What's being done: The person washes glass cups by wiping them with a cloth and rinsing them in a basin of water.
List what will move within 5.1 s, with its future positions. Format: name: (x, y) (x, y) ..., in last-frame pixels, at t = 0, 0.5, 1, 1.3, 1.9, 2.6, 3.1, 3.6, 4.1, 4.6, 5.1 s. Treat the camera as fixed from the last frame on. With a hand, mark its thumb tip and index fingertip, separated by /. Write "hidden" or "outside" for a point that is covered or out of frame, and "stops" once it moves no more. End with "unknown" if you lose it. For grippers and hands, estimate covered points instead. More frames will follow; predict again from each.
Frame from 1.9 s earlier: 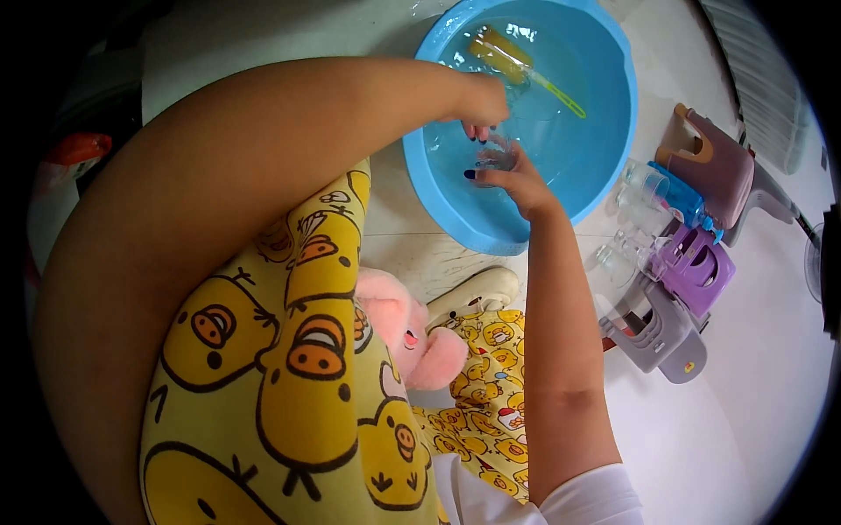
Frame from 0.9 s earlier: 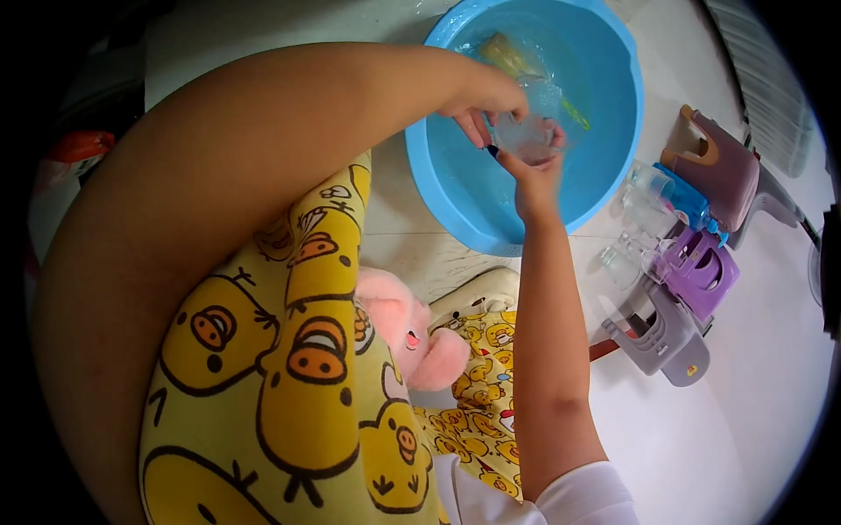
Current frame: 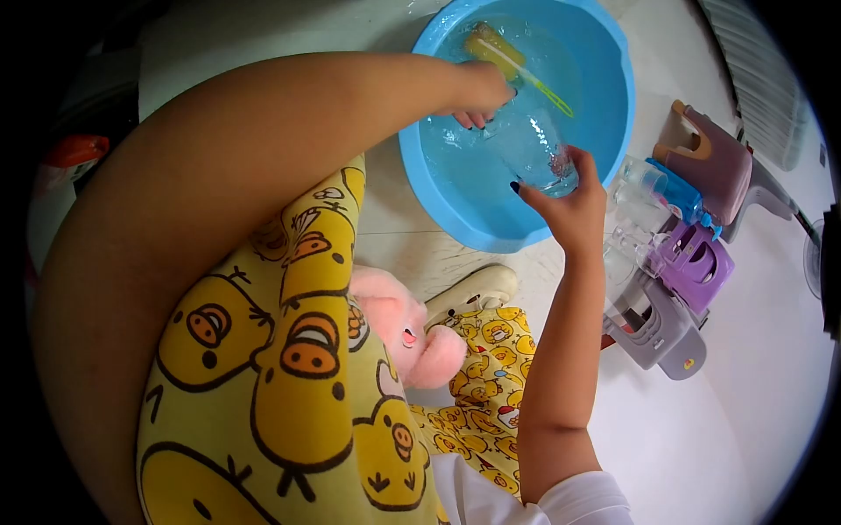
clear glass cup: (531, 140) (518, 143) (485, 126) (497, 117) (550, 144) (490, 130) (470, 137) (503, 128) (517, 126) (514, 126) (497, 115)
left hand: (513, 100)/(501, 109) (516, 98)/(498, 101) (508, 100)/(496, 94) (514, 80)/(496, 69) (525, 67)/(505, 75) (529, 91)/(505, 96) (507, 115)/(482, 100) (482, 96)/(473, 101) (487, 74)/(490, 85) (490, 74)/(492, 85) (486, 66)/(485, 84)
right hand: (528, 189)/(567, 156) (495, 192)/(529, 174) (457, 161)/(505, 129) (460, 140)/(504, 109) (590, 161)/(524, 112) (473, 147)/(500, 111) (486, 112)/(466, 124) (533, 127)/(481, 128) (542, 146)/(518, 136) (515, 138)/(512, 131) (516, 130)/(530, 131)

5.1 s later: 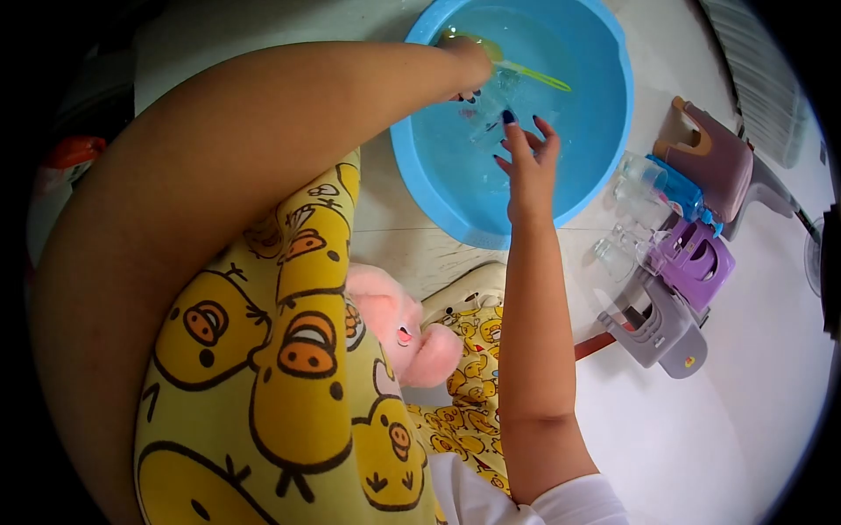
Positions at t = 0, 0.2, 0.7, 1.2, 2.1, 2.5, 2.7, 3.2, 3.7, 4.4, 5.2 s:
clear glass cup: (493, 109) (480, 113) (480, 109) (496, 98) (480, 113) (483, 114) (483, 118) (479, 118) (493, 112) (487, 124) (464, 141)
left hand: (481, 60)/(480, 78) (483, 71)/(473, 87) (487, 84)/(481, 91) (482, 80)/(479, 85) (488, 92)/(476, 94) (489, 85)/(479, 91) (485, 90)/(475, 96) (476, 101)/(468, 106) (482, 96)/(476, 97) (472, 101)/(466, 107) (487, 93)/(477, 100)
right hand: (512, 124)/(527, 126) (449, 141)/(500, 99) (458, 138)/(500, 105) (469, 122)/(520, 91) (447, 133)/(500, 92) (461, 136)/(525, 103) (456, 142)/(511, 116) (446, 160)/(485, 125) (477, 125)/(521, 117) (471, 139)/(492, 128) (469, 135)/(458, 143)

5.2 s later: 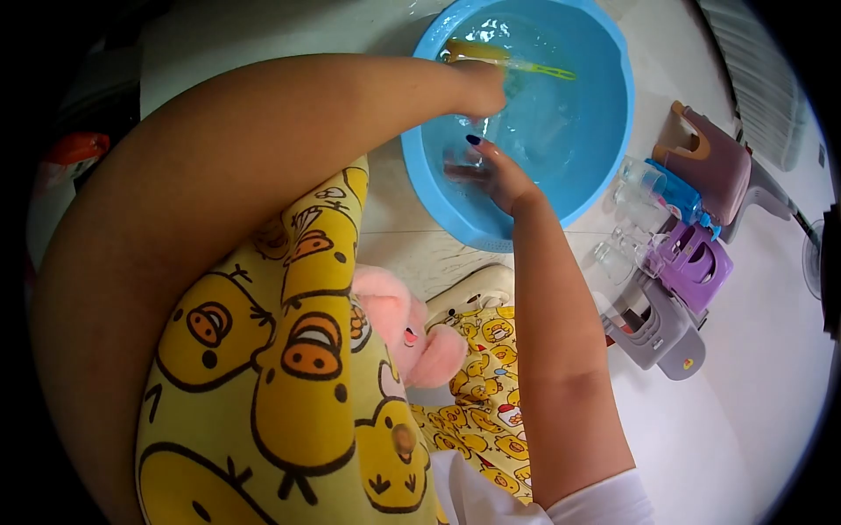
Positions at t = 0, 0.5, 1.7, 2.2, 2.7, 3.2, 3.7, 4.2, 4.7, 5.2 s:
clear glass cup: (470, 147) (542, 150) (555, 104) (554, 106) (553, 119) (607, 135) (581, 122) (573, 133) (568, 137) (562, 153)
left hand: (493, 101)/(483, 108) (556, 100)/(513, 103) (528, 62)/(539, 100) (525, 70)/(534, 105) (524, 81)/(525, 104) (517, 58)/(518, 92) (523, 58)/(515, 92) (523, 64)/(516, 96) (531, 71)/(519, 100) (520, 212)/(548, 117)
right hand: (476, 141)/(464, 148) (532, 172)/(561, 156) (545, 85)/(600, 66) (552, 92)/(587, 79) (542, 107)/(577, 100) (579, 114)/(653, 128) (541, 106)/(605, 108) (535, 120)/(598, 121) (532, 127)/(589, 124) (553, 152)/(582, 142)

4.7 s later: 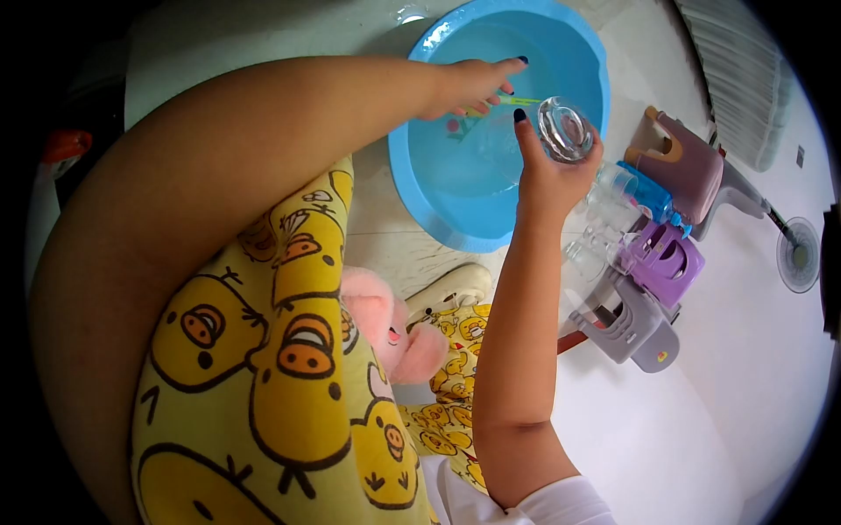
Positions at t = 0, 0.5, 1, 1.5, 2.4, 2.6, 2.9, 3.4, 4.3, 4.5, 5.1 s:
clear glass cup: (557, 131) (551, 146) (527, 139) (532, 149) (740, 296) (733, 363) (718, 418) (726, 406) (705, 451) (703, 443) (685, 430)
yellow cloth: hidden hidden hidden hidden (648, 291) (638, 263) (645, 250) (651, 261) (639, 251) (632, 253) (640, 316)
left hand: (523, 64)/(505, 94) (508, 204)/(537, 110) (509, 192)/(524, 95) (507, 195)/(527, 99) (701, 344)/(749, 255) (692, 401)/(737, 335) (674, 445)/(726, 398) (696, 446)/(729, 367) (666, 480)/(710, 424) (674, 472)/(718, 411) (642, 459)/(717, 402)
right hand: (523, 119)/(577, 119) (545, 144)/(569, 136) unknown

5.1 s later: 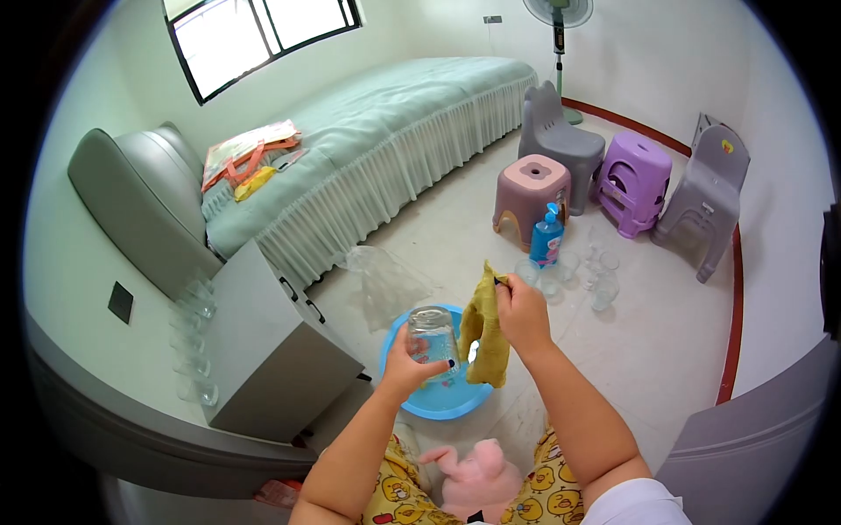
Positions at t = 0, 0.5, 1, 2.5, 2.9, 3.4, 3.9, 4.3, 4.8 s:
clear glass cup: (432, 341) (441, 343) (439, 344) (418, 313) (418, 313) (423, 308) (446, 275) (464, 268) (435, 288)
yellow cloth: (485, 328) (443, 319) (427, 316) (440, 329) (443, 328) (443, 344) (441, 337) (443, 331) (419, 333)
left hand: (445, 366)/(421, 326) (464, 363)/(447, 321) (467, 364)/(451, 323) (411, 329)/(429, 311) (422, 331)/(433, 301) (417, 317)/(428, 304) (421, 320)/(441, 326) (428, 323)/(445, 324) (380, 307)/(399, 298)
right hand: (498, 284)/(501, 283) (454, 329)/(438, 320) (448, 340)/(429, 322) (459, 342)/(434, 312) (452, 331)/(444, 301) (457, 323)/(446, 308) (464, 296)/(459, 285) (477, 291)/(473, 279) (453, 310)/(448, 296)

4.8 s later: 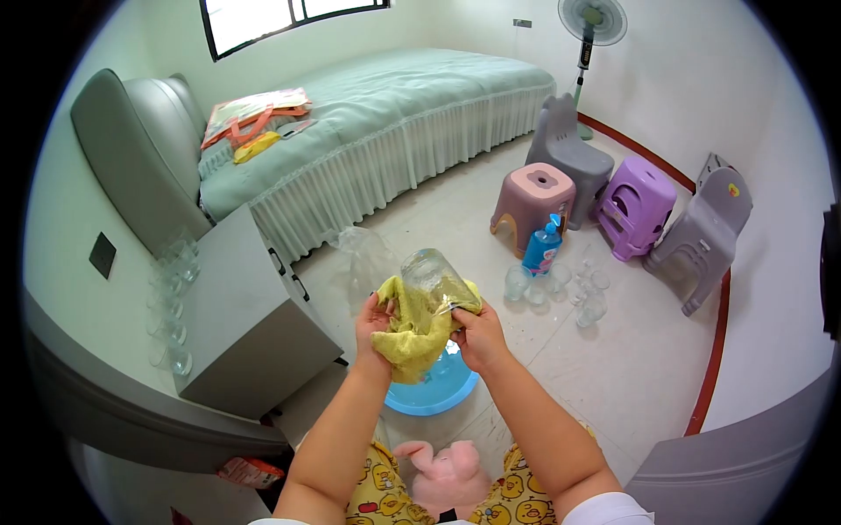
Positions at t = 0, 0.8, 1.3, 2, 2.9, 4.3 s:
clear glass cup: (439, 283) (424, 309) (422, 311) (422, 328) (427, 326) (465, 308)
yellow cloth: (415, 328) (426, 341) (422, 344) (416, 353) (414, 350) (384, 328)
left hand: (378, 295)/(400, 289) (399, 305)/(426, 302) (398, 305)/(425, 304) (402, 313)/(422, 300) (424, 327)/(403, 297) (351, 294)/(364, 285)
right hand: (454, 309)/(451, 294) (449, 325)/(441, 302) (451, 329)/(448, 306) (458, 304)/(428, 299) (449, 326)/(457, 331) (454, 325)/(439, 334)

